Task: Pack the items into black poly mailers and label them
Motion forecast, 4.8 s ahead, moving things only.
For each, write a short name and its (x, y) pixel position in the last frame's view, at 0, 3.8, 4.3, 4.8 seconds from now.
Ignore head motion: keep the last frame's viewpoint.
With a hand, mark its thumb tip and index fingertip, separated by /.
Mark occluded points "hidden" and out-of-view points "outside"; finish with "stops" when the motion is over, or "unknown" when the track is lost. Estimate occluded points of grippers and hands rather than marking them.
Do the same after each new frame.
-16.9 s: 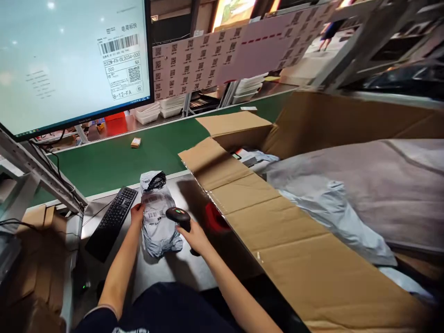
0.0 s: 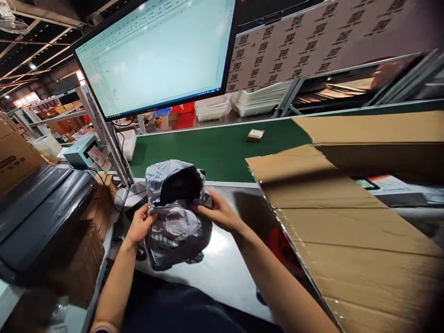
gray plastic parcel: (178, 215) (200, 228) (200, 228) (214, 239)
black poly mailer: hidden (41, 189) (55, 190) (144, 210)
left hand: (157, 215)/(159, 210) (18, 178)/(18, 178) (51, 174)/(51, 173) (173, 200)/(174, 193)

